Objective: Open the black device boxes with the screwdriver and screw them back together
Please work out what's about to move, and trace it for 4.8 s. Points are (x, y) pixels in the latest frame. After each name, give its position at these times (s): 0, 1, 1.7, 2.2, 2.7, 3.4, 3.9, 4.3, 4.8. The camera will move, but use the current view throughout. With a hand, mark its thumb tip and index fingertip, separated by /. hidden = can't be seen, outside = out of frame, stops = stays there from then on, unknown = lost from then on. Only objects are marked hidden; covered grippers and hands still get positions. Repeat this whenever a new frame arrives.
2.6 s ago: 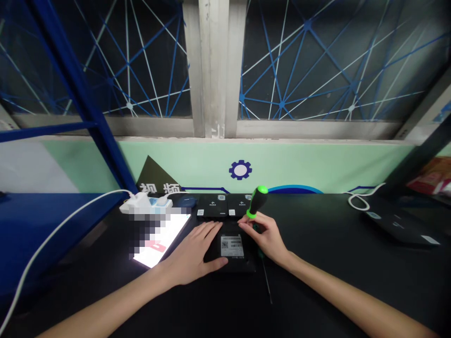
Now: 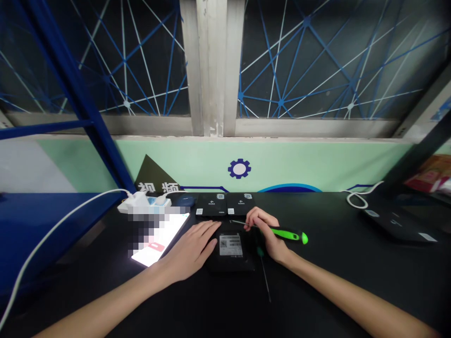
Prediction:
lime green and black screwdriver: (271, 231) (262, 228) (266, 224) (265, 222) (274, 221) (276, 222) (244, 212) (244, 218) (248, 218)
black device box with white label: (232, 249) (231, 248) (232, 250) (227, 259) (225, 259) (226, 256) stops
left hand: (217, 241)/(224, 224) (217, 242)/(224, 223) (217, 243)/(221, 229) (212, 251)/(196, 264) (212, 248)/(198, 263) (212, 245)/(198, 261) (214, 243)/(197, 258) stops
right hand: (257, 215)/(255, 231) (251, 218)/(246, 235) (254, 213)/(253, 231) (255, 210)/(253, 225) (264, 208)/(263, 225) (260, 207)/(265, 230) (225, 205)/(240, 224) (235, 230)/(243, 231) (240, 230)/(245, 234)

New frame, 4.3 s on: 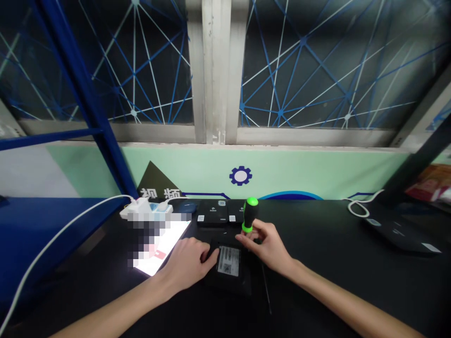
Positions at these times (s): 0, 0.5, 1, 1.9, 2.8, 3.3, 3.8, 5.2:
left hand: (216, 250)/(201, 267) (217, 249)/(202, 268) (217, 250)/(200, 270) (218, 253)/(200, 266) (216, 245)/(205, 267) (208, 245)/(205, 257) (198, 255)/(191, 255) (202, 229)/(189, 250)

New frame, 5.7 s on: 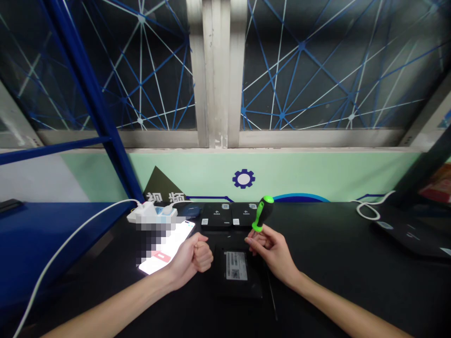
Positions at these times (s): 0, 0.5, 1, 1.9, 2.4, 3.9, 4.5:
left hand: (207, 238)/(189, 254) (211, 235)/(193, 253) (204, 243)/(198, 245) (210, 247)/(198, 250) (212, 234)/(199, 248) (183, 221)/(202, 209) (182, 220)/(210, 211)

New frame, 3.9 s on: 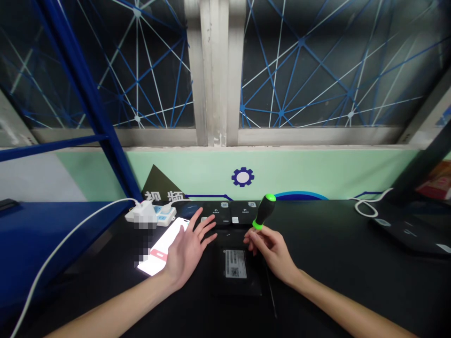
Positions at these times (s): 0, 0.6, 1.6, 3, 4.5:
lime green and black screwdriver: (259, 223) (259, 225) (276, 228) (269, 248) (285, 241)
left hand: (182, 220)/(201, 208) (181, 219)/(209, 210) (221, 250)/(227, 245) (225, 257)/(234, 238) (222, 260)/(225, 240)
right hand: (251, 234)/(247, 241) (247, 236)/(249, 237) (262, 226)/(254, 237) (251, 237)/(252, 254) (266, 223)/(269, 244)

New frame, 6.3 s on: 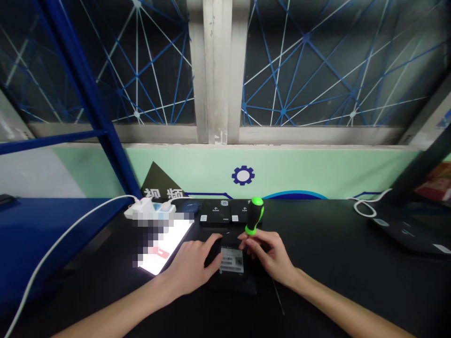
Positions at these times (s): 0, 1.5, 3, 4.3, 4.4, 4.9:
lime green and black screwdriver: (251, 228) (258, 234) (256, 229) (255, 232) (253, 235) (258, 226)
left hand: (220, 252)/(220, 237) (220, 253)/(221, 236) (221, 251)/(220, 236) (227, 242)/(222, 240) stops
right hand: (247, 241)/(240, 241) (246, 244)/(250, 247) (250, 240)/(244, 247) (250, 243)/(247, 248) (247, 245)/(250, 250) (255, 238)/(250, 241)

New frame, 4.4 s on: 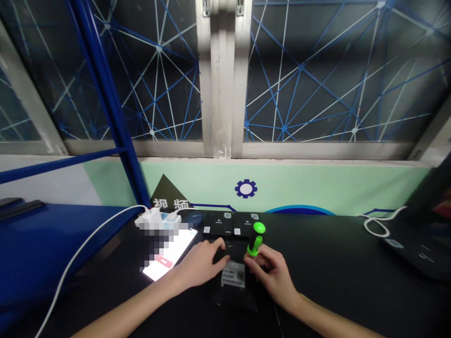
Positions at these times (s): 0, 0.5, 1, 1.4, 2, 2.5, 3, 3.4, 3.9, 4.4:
lime green and black screwdriver: (253, 249) (258, 240) (289, 256) (284, 264) (278, 261) (290, 247) (302, 236) (284, 249) (284, 268) (279, 266)
black device box with white label: (234, 277) (235, 278) (236, 278) (238, 280) (238, 280) (238, 280) (237, 295) (237, 287) stops
left hand: (229, 255)/(224, 252) (228, 257)/(225, 253) (228, 257)/(224, 255) (229, 259)/(228, 247) (229, 259)/(232, 248) (232, 271)/(211, 270) (231, 284)/(229, 268) (236, 281)/(237, 265) stops
right hand: (247, 259)/(249, 264) (254, 252)/(250, 255) (275, 241)/(269, 249) (264, 247)/(264, 263) (260, 249)/(263, 264) (273, 231)/(274, 249) (299, 214)/(296, 218) (270, 228)/(274, 231) (270, 242)/(269, 240) (269, 239)/(268, 236)

